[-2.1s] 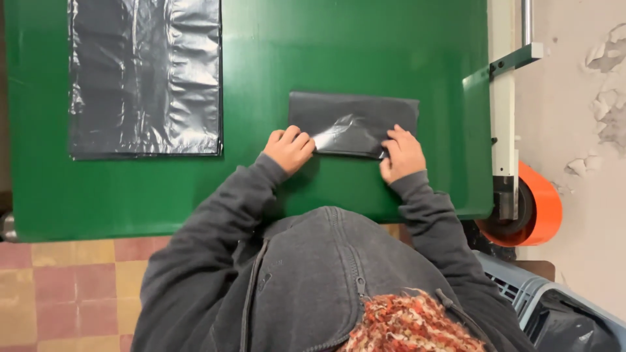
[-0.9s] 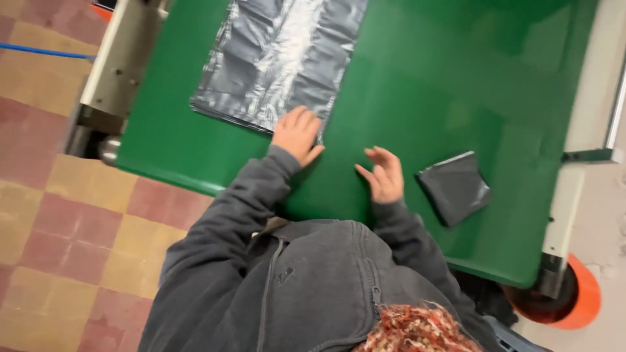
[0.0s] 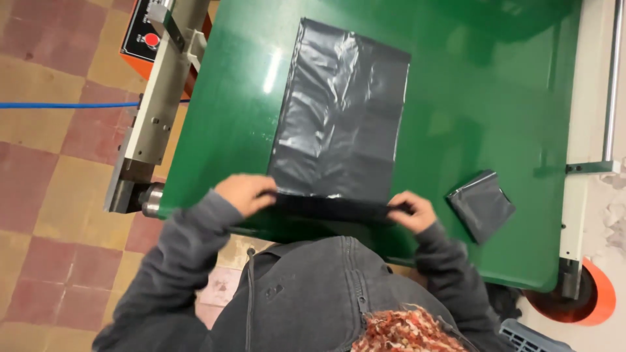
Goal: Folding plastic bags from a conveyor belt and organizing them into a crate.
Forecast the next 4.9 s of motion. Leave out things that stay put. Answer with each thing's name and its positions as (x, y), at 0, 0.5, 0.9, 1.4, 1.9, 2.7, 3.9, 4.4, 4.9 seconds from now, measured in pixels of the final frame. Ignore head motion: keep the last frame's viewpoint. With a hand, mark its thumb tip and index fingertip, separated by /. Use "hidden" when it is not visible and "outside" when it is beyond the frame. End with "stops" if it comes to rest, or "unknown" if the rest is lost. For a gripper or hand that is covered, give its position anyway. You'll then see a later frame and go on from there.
black plastic bag: (481, 206) (481, 206) (481, 206) (481, 206) (481, 206) (481, 206) (470, 218) outside outside
black plastic bag: (340, 127) (350, 119) (350, 116) (346, 130) (348, 139) (374, 166) (486, 211) outside outside
left hand: (273, 200)/(274, 190) (315, 49)/(308, 45) (318, 49)/(308, 37) (291, 77)/(315, 84) (303, 168)/(309, 145) (375, 150)/(355, 141) (508, 205)/(513, 194) (543, 216)/(555, 203) (493, 222)/(500, 211)
right hand: (392, 214)/(393, 205) (405, 80)/(411, 78) (389, 79)/(403, 64) (400, 114)/(400, 109) (387, 178)/(385, 168) (385, 183)/(383, 182) (526, 215)/(563, 190) outside outside

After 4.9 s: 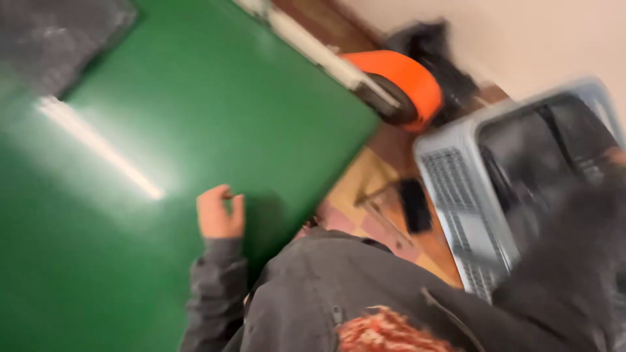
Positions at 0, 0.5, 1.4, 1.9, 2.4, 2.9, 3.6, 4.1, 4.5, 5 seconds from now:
black plastic bag: (54, 34) (54, 34) (195, 159) (239, 106) (222, 110) (230, 131) (282, 104) (279, 90) (275, 102) (282, 118)
black plastic bag: hidden (36, 208) (36, 208) (36, 208) (36, 208) (36, 208) (36, 208) (36, 208) (36, 208) (24, 212)
left hand: (238, 196)/(226, 188) (257, 214)/(236, 195) (207, 243)/(208, 232) (155, 98)/(145, 99) (172, 126)/(194, 123) (163, 164)/(173, 153) (235, 101)/(247, 120) (243, 114)/(227, 106) (162, 230)/(123, 217) (121, 265)/(93, 257)
right hand: (513, 94)/(525, 80) (288, 112)/(298, 83) (349, 121)/(336, 115) (254, 34)/(266, 21) (221, 51)/(217, 39) (275, 118)/(261, 117) (306, 129)/(304, 127) (243, 127)/(231, 118) (224, 163)/(207, 133) (98, 241)/(89, 231)

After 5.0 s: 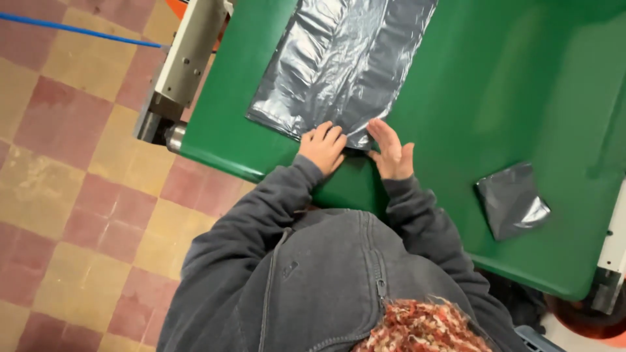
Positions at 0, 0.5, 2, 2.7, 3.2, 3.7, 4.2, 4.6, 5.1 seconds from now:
black plastic bag: (512, 200) (512, 200) (512, 200) (512, 200) (512, 200) (524, 222) (510, 213) (530, 252) outside
black plastic bag: (344, 59) (359, 113) (361, 113) (389, 140) (393, 146) (510, 213) (515, 210) (514, 240) outside
left hand: (345, 160)/(344, 136) (286, 184)/(289, 174) (303, 73)/(313, 72) (368, 129)/(363, 143) (400, 126)/(395, 116) (532, 190)/(528, 181) (539, 202)/(529, 185) (577, 261)/(593, 257) (561, 293)/(574, 291)
right hand: (404, 145)/(377, 123) (384, 209)/(386, 199) (405, 136)/(402, 129) (374, 181)/(371, 170) (403, 162)/(398, 163) (546, 222)/(572, 224) (557, 221)/(586, 218) (562, 269)/(590, 259) outside

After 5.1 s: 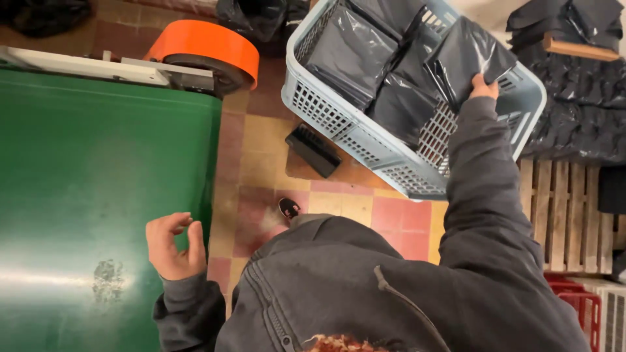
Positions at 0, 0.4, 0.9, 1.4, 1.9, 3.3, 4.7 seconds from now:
black plastic bag: (471, 64) (456, 45) hidden hidden hidden hidden hidden
black plastic bag: (468, 60) (452, 43) hidden hidden hidden hidden hidden
black plastic bag: hidden hidden outside outside (56, 149) (26, 180) (47, 200)
left hand: (194, 219)/(184, 214) (184, 233)/(175, 232) (177, 250)/(188, 266) (187, 241)/(189, 254) (234, 208)/(197, 192) outside (108, 250)/(99, 248)
right hand: (478, 71)/(485, 63) (490, 43)/(510, 35) (179, 145)/(168, 136) (168, 38)/(171, 3) (234, 70)/(253, 39) outside (96, 148)/(77, 149)

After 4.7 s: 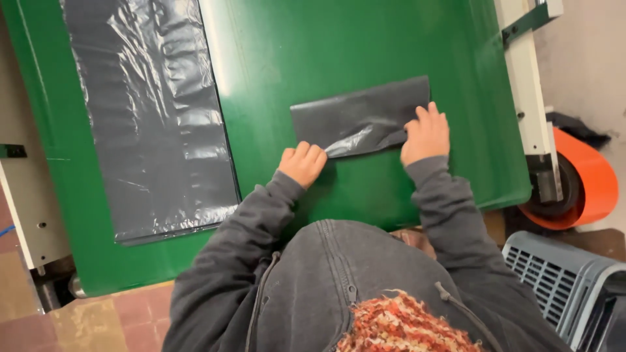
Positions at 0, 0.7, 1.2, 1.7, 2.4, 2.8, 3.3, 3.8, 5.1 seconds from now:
black plastic bag: (361, 118) (391, 136) (375, 139) (375, 139) (375, 139) (375, 139) (375, 139) (375, 139) (388, 157)
black plastic bag: (152, 108) (152, 108) (149, 122) (157, 115) (214, 115) (224, 125) (209, 144) (201, 148) (364, 150)
left hand: (317, 163)/(318, 157) (364, 125)/(354, 123) (206, 230)/(177, 203) (179, 214)/(169, 213) (104, 88)/(97, 81) (113, 87)/(97, 84) (91, 134)/(139, 124) (147, 205)/(134, 193) (343, 140)/(329, 137)
right hand: (410, 134)/(407, 125) (414, 149)/(400, 143) (247, 180)/(236, 165) (183, 221)/(161, 205) (208, 72)/(214, 62) (209, 68)/(212, 49) (210, 134)/(198, 132) (227, 167)/(216, 159) (384, 161)/(411, 151)

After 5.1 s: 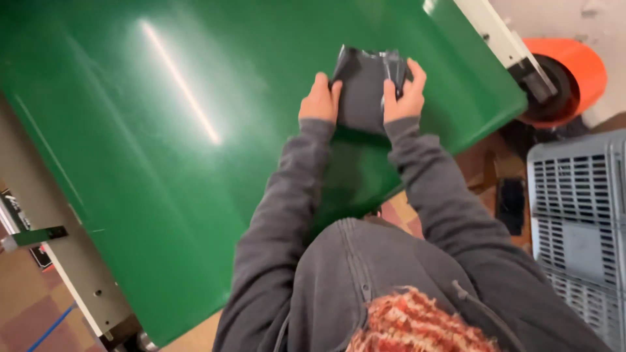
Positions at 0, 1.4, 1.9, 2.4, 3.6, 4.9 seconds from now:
black plastic bag: (389, 86) outside hidden hidden hidden hidden
black plastic bag: (364, 91) outside hidden hidden hidden hidden
black plastic bag: hidden hidden outside outside outside (382, 22)
left hand: (340, 83)/(326, 86) (446, 135)/(451, 123) (418, 141)/(404, 148) (398, 151)/(386, 167) (407, 128)/(406, 120) (300, 56)/(335, 51)
right hand: (388, 84)/(410, 63) outside outside (461, 44)/(477, 21) (523, 38)/(515, 35) (404, 0)/outside

